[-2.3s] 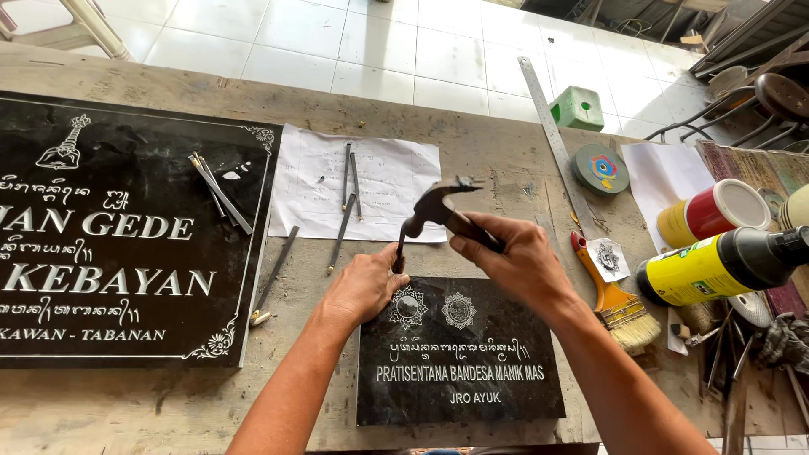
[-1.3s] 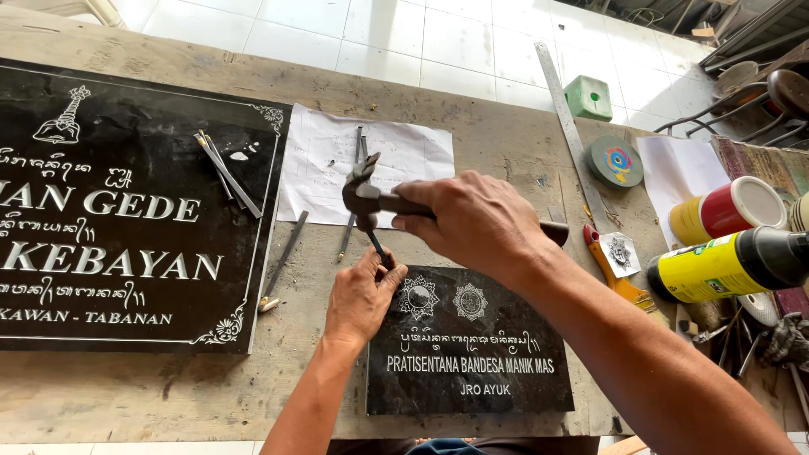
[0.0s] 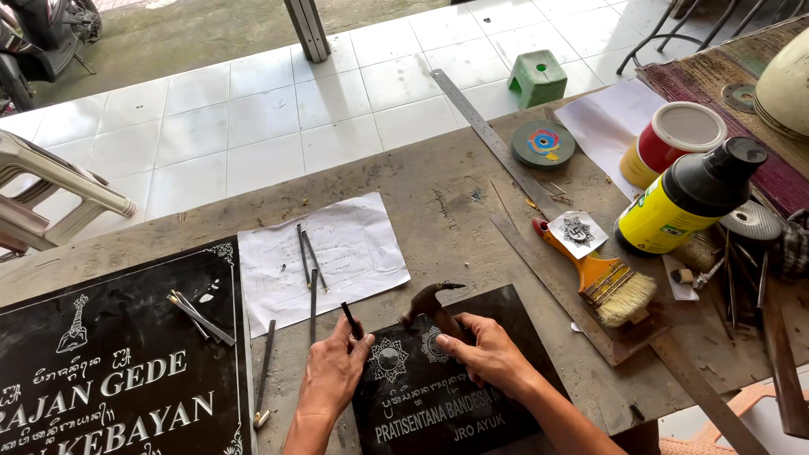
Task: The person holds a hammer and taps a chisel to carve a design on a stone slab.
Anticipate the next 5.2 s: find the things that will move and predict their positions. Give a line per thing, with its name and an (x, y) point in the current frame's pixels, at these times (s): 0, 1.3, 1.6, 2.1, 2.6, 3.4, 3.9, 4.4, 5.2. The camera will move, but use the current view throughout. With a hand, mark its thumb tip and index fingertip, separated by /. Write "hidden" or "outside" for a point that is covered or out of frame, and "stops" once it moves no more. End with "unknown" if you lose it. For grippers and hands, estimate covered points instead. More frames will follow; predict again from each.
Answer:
claw hammer with dark handle: (445, 321) (335, 285) (345, 311) (324, 335) (293, 349) (301, 394) (298, 401) (285, 370) (297, 347)
thin dark metal chisel: (351, 321) (330, 332) (330, 366) (328, 363) (323, 364) hidden hidden hidden (317, 383)
left hand: (370, 336)/(361, 335) (355, 334)/(352, 338) (356, 357)/(343, 362) (354, 356)/(344, 350) (351, 360)/(342, 362) (361, 388)/(358, 401) (363, 386)/(358, 391) (351, 379)/(349, 380) (337, 364)/(330, 362)
right hand: (437, 338)/(443, 339) (322, 295)/(340, 288) (330, 326)/(348, 312) (313, 355)/(319, 327) (291, 364)/(302, 339) (313, 383)/(316, 382) (309, 398)/(311, 388) (292, 363)/(305, 360) (290, 364)/(318, 343)

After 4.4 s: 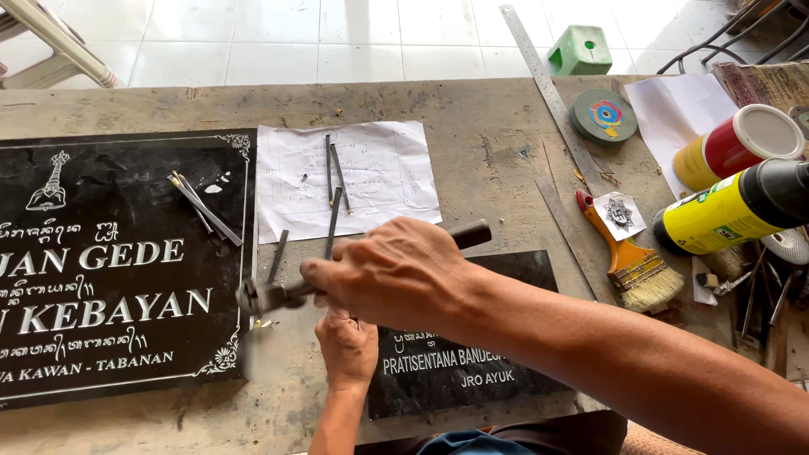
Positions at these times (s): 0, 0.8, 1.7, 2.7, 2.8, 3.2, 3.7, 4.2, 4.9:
claw hammer with dark handle: (324, 281) (344, 259) (331, 252) (368, 225) (364, 217) (363, 197) (359, 224) (373, 205) (337, 242)
thin dark metal chisel: hidden (333, 305) hidden (348, 275) (348, 273) (350, 262) (348, 267) (355, 256) (342, 281)
left hand: (362, 309)/(362, 309) (358, 290)/(348, 287) (360, 298)/(336, 268) (369, 274)/(362, 279) (369, 274)/(362, 278) (372, 268)/(365, 272) (370, 271)/(364, 276) (379, 268)/(372, 274) (364, 284)/(351, 280)
right hand: (332, 275)/(347, 275) (335, 275)/(367, 261) (342, 246)/(357, 259) (349, 239)/(360, 223) (348, 231)/(358, 218) (355, 212)/(357, 202) (357, 242)/(356, 230) (365, 219)/(369, 214) (324, 253)/(352, 249)

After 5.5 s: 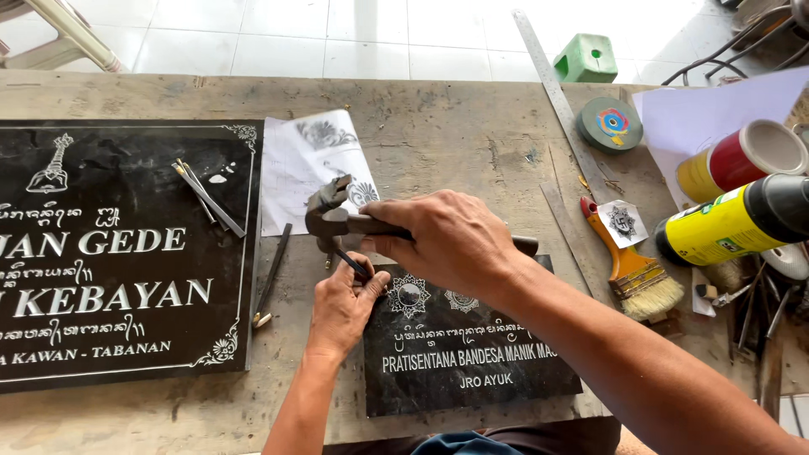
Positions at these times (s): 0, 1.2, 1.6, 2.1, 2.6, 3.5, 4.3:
claw hammer with dark handle: (379, 227) (340, 251) (344, 250) (471, 279) (465, 274) (531, 258) (506, 228)
thin dark metal chisel: (354, 265) (349, 281) (348, 278) (297, 247) (286, 266) (432, 258) (427, 254)
left hand: (386, 274)/(372, 278) (376, 283)/(368, 288) (375, 284)/(367, 285) (302, 258)/(302, 250) (319, 270)/(320, 271) (418, 285)/(415, 269) (413, 284)/(415, 269)
right hand: (368, 244)/(366, 214) (338, 267)/(344, 259) (342, 265)/(346, 256) (461, 287)/(474, 304) (457, 290)/(460, 295) (517, 276)/(515, 253) (492, 245)/(499, 217)

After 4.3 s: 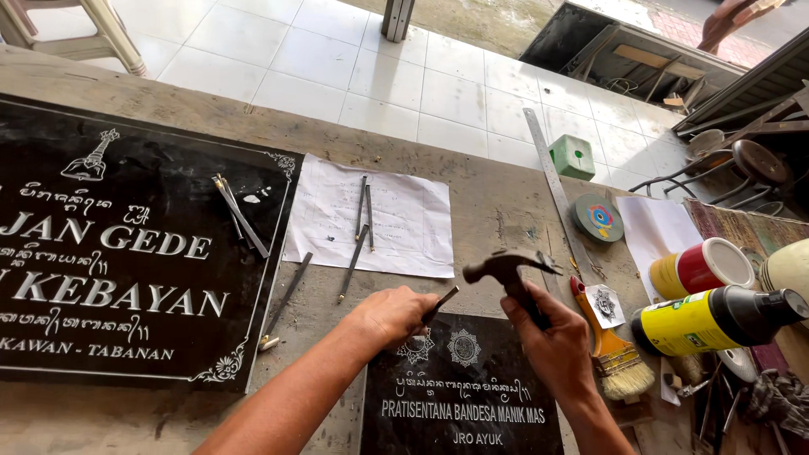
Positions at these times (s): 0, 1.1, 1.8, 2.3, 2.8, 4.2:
claw hammer with dark handle: (521, 293) (483, 284) (398, 306) (400, 278) (396, 291) (515, 287)
thin dark metal chisel: (439, 305) (363, 308) (361, 332) (374, 313) (366, 323) (436, 308)
left hand: (421, 332)/(424, 318) (391, 318)/(380, 312) (385, 337)/(378, 328) (396, 327)/(390, 323) (397, 334)/(382, 310) (430, 333)/(424, 323)
right hand: (507, 307)/(514, 283) (470, 296)/(468, 268) (387, 320)/(376, 290) (390, 287)/(391, 266) (389, 297)/(394, 292) (503, 297)/(508, 276)

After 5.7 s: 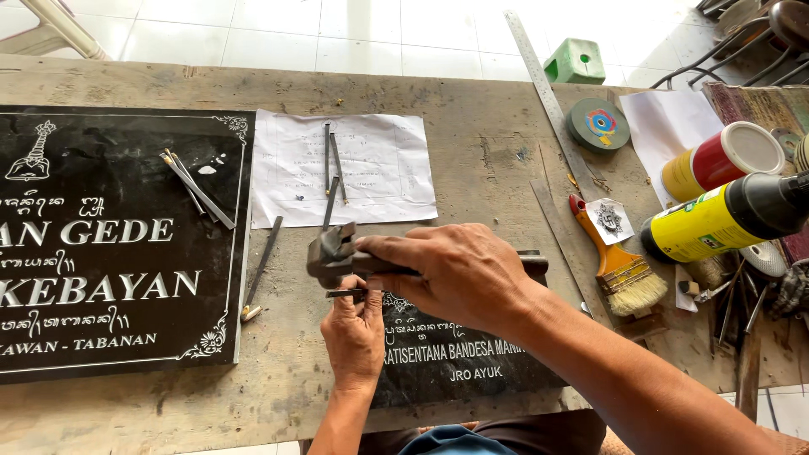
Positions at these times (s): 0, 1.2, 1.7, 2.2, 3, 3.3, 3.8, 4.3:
claw hammer with dark handle: (386, 263) (415, 181) (436, 195) (401, 197) (443, 187) (462, 201) (510, 253) (491, 282)
thin dark metal chisel: (348, 293) (382, 242) (368, 238) (355, 256) (391, 239) (405, 243) (435, 262) (383, 270)
left hand: (377, 286)/(364, 287) (402, 264)/(396, 263) (389, 256)/(386, 257) (376, 263)/(371, 267) (399, 263)/(393, 262) (405, 270)/(400, 266) (420, 289)/(426, 274) (400, 285)/(369, 263)
right hand: (370, 279)/(359, 240) (406, 194)/(405, 170) (428, 206)/(428, 185) (391, 207)/(388, 181) (439, 200)/(436, 182) (458, 218)/(458, 206) (498, 269)/(501, 247) (476, 288)/(478, 293)

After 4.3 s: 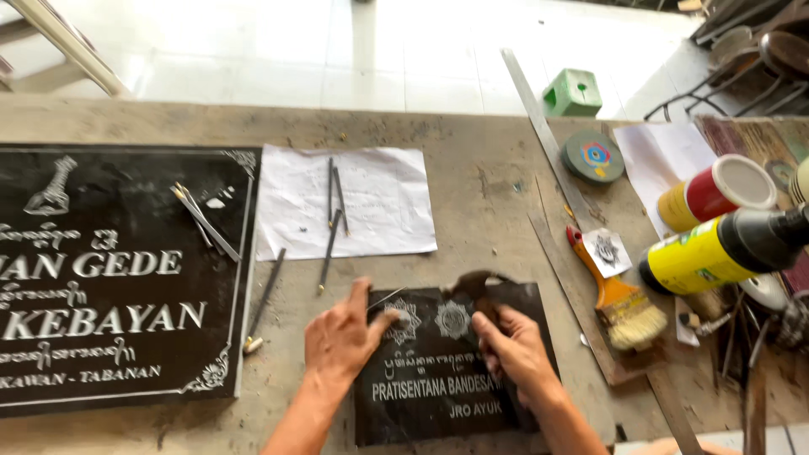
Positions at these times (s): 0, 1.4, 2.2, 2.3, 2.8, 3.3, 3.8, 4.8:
claw hammer with dark handle: (489, 312) (476, 308) (387, 287) (379, 279) (368, 252) (403, 223) (453, 226) (552, 289)
thin dark metal chisel: (383, 300) (353, 288) (355, 307) (353, 303) (351, 289) (373, 272) (402, 268) (457, 278)
left hand: (400, 316)/(370, 292) (378, 301)/(367, 290) (371, 305)/(365, 310) (372, 302)/(365, 307) (374, 297)/(363, 296) (391, 294)/(383, 297) (407, 298)/(396, 294) (444, 290)/(461, 286)
right hand: (475, 319)/(476, 323) (466, 317)/(462, 318) (370, 306)/(373, 276) (362, 298)/(366, 273) (351, 263)/(361, 257) (392, 239)/(390, 220) (446, 237)/(445, 226) (541, 296)/(543, 286)

